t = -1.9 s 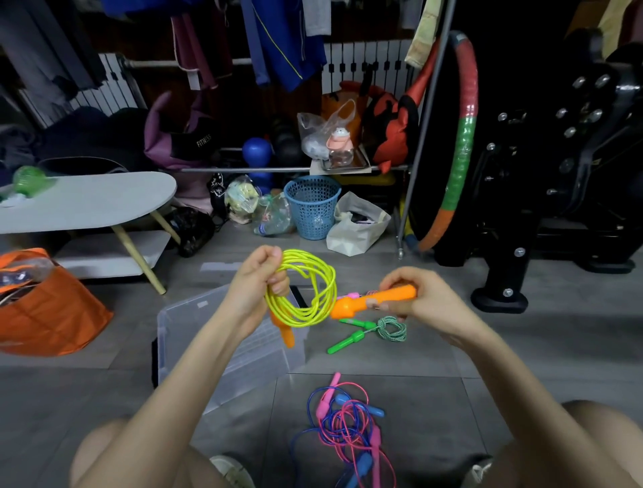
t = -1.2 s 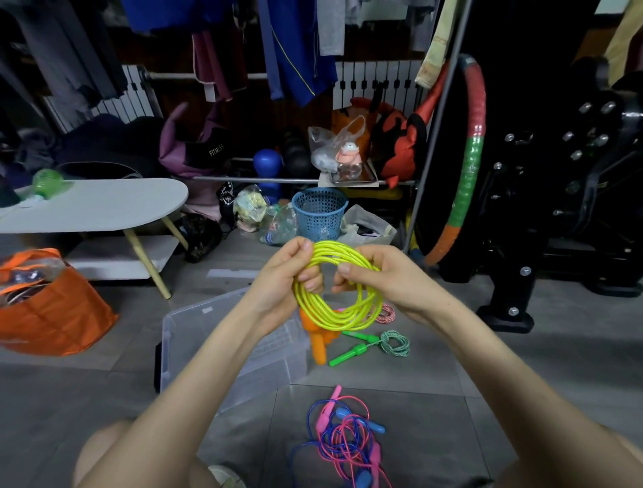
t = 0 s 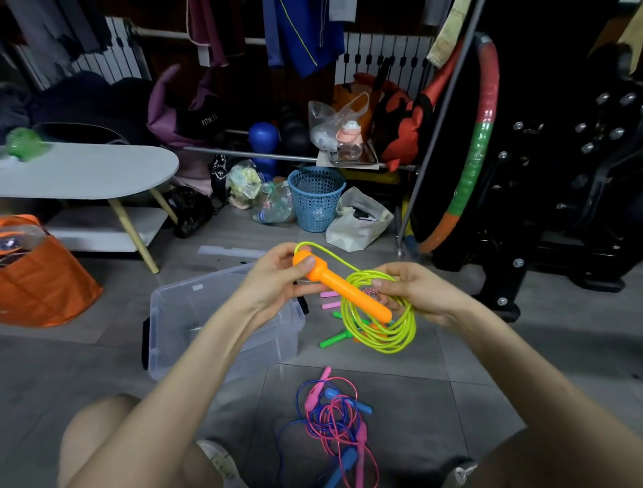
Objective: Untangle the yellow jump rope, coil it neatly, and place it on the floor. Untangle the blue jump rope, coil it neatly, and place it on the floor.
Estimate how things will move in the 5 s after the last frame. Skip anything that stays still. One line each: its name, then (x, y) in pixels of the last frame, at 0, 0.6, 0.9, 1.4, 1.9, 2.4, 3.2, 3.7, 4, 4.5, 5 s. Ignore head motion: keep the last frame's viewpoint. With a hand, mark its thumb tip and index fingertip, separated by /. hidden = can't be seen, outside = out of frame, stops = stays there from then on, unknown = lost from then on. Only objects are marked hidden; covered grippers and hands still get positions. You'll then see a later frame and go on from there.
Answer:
yellow jump rope with orange handles: (372, 307) (344, 299) (350, 303) (376, 270) (383, 255) (391, 295) (382, 344) (379, 349) stops
blue jump rope: (333, 420) (333, 420) (333, 420) (333, 420) (333, 420) (333, 420) (333, 420) (333, 420) (333, 420) (338, 401) (373, 323)
left hand: (316, 262)/(314, 253) (337, 282)/(305, 265) (334, 282)/(360, 293) (335, 295)/(345, 302) (381, 303)/(382, 280) (348, 320)/(348, 295) (362, 339)/(364, 325) (351, 342)/(352, 326) (340, 358)/(338, 356) (325, 363)/(324, 368) (358, 312)/(367, 314)
right hand: (368, 285)/(367, 287) (338, 266)/(330, 269) (351, 252)/(350, 259) (392, 218)/(386, 215) (416, 180)/(407, 174) (424, 278)/(423, 267) (403, 346)/(403, 338) (403, 348)/(404, 343) (366, 379)/(369, 378) (374, 372)/(373, 370) (387, 312)/(390, 299)

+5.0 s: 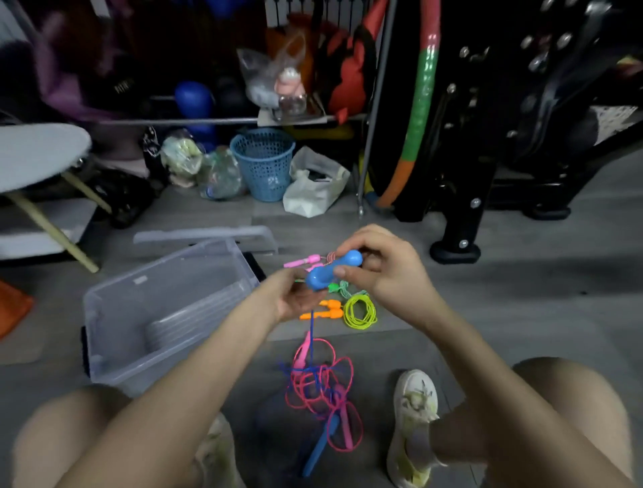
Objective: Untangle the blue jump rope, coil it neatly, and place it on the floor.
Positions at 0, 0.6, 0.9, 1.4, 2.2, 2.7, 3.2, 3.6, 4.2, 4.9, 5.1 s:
blue jump rope: (323, 287) (236, 141) (225, 122) (228, 123) (188, 193) (212, 215) (222, 202) (174, 183) (165, 227) (179, 260) (207, 273)
left hand: (310, 278)/(319, 279) (195, 15)/(228, 48) (168, 151)/(176, 167) (207, 167)/(222, 189) (177, 146)/(186, 111) (210, 181)/(233, 157) (195, 158)/(234, 151) (133, 140)/(171, 121) (165, 189)/(150, 187) (180, 243)/(192, 229) (204, 251)/(217, 241)
right hand: (331, 271)/(333, 256) (307, 271)/(308, 290) (365, 160)/(349, 184) outside (293, 213)/(288, 217) (223, 144)/(217, 148) (303, 165)/(287, 154) (317, 267)/(322, 269) (283, 314)/(288, 302) (288, 269)/(261, 267) (241, 255)/(232, 272)

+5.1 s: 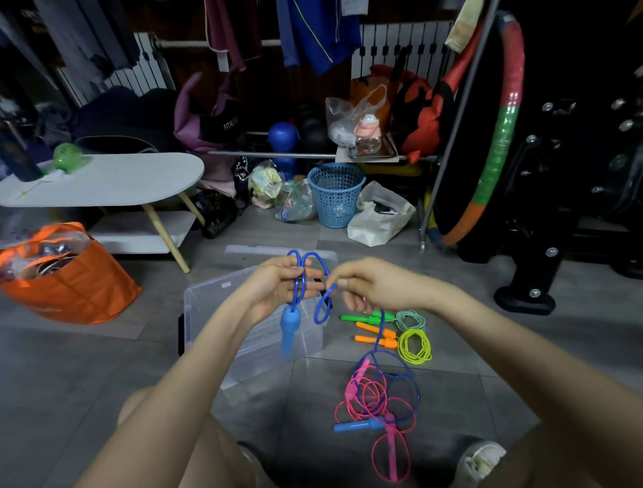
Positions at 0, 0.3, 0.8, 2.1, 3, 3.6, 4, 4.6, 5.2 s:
blue jump rope: (305, 289) (340, 291) (339, 283) (307, 283) (333, 296) (345, 313) (326, 304) (318, 296) (307, 277)
left hand: (303, 271)/(315, 265) (330, 276)/(342, 272) (341, 267)/(349, 269) (306, 262)/(314, 265) (345, 275)/(342, 283) (358, 289)/(356, 300) (331, 276)/(337, 289) (322, 281)/(331, 276) (300, 258)/(307, 256)
right hand: (337, 280)/(328, 291) (350, 243)/(339, 251) (370, 255)/(372, 249) (411, 298)/(408, 298) (358, 303)/(355, 288) (401, 296)/(400, 294) (407, 240)/(396, 252) (377, 356)/(373, 341) (393, 339)/(395, 348)

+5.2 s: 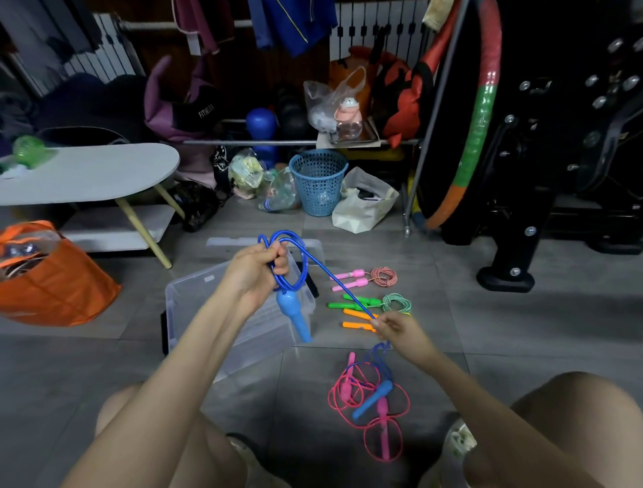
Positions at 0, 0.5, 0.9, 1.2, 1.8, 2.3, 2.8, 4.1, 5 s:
blue jump rope: (287, 267) (288, 270) (312, 285) (331, 298) (334, 303) (301, 286) (298, 277) (266, 283) (281, 281)
left hand: (279, 248)/(286, 245) (303, 260)/(307, 259) (321, 268)/(330, 279) (332, 277)/(335, 292) (333, 271)/(342, 281) (304, 256)/(312, 266) (297, 250)/(300, 260) (260, 260)/(259, 266) (265, 262)/(265, 258)
right hand: (377, 324)/(379, 333) (362, 296)/(354, 289) (335, 281)/(324, 279) (346, 285)/(345, 278) (344, 270)/(343, 258) (376, 311)/(380, 313) (368, 250)/(368, 251) (389, 285)/(390, 294) (390, 289)/(404, 313)

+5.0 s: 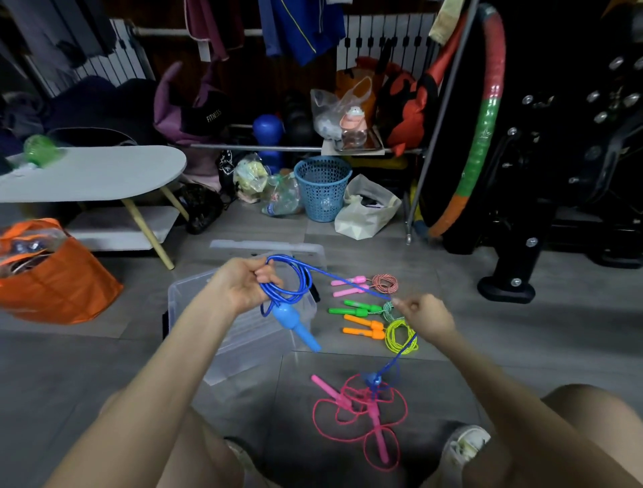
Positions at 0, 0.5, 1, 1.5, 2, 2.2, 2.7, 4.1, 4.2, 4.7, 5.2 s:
blue jump rope: (285, 284) (307, 301) (307, 288) (336, 316) (328, 327) (331, 308) (324, 285) (290, 274) (284, 274) (313, 280) (328, 294)
left hand: (270, 264)/(270, 260) (295, 280)/(299, 281) (301, 264)/(314, 281) (339, 289)/(346, 303) (344, 301)/(341, 314) (335, 281)/(339, 295) (324, 254)/(320, 269) (283, 255)/(287, 263) (281, 256)/(283, 266) (306, 256)/(308, 266) (329, 270)/(333, 274)
right hand: (392, 295)/(406, 319) (363, 337)/(367, 328) (327, 293)/(333, 313) (342, 305)/(345, 279) (344, 328)/(331, 293) (353, 308)/(344, 303) (347, 330)/(345, 312) (344, 311)/(327, 304) (346, 306)/(319, 292) (333, 283)/(331, 272) (355, 291)/(345, 272)

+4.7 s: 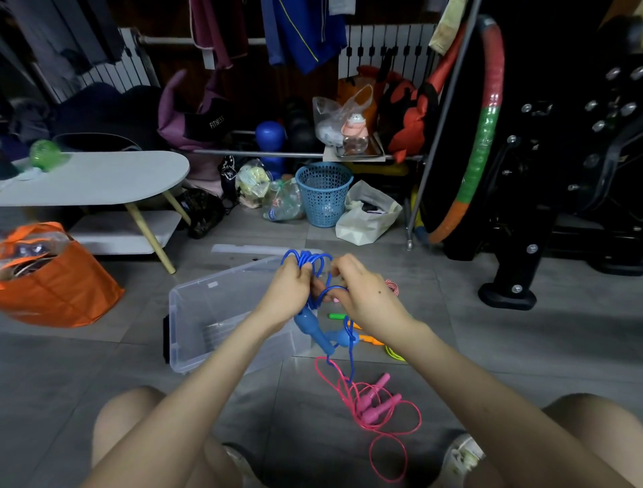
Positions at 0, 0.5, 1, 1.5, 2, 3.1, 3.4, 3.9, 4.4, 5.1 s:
blue jump rope: (313, 285) (329, 298) (291, 273) (311, 281) (339, 289) (332, 291) (328, 287) (345, 283) (330, 277) (303, 261)
left hand: (307, 260)/(309, 271) (330, 275)/(333, 279) (281, 248)/(278, 254) (302, 260)/(300, 265) (356, 277)/(342, 279) (347, 276)/(336, 288) (341, 265)/(330, 277) (357, 270)/(340, 277) (343, 245)/(322, 261) (314, 225)/(309, 241)
right hand: (333, 287)/(331, 276) (356, 296)/(345, 277) (376, 310)/(384, 326) (379, 272)/(377, 282) (383, 235)/(371, 244) (350, 294)/(354, 263) (357, 294)/(362, 273) (387, 291)/(382, 291) (347, 304)/(351, 296) (402, 310)/(394, 286)

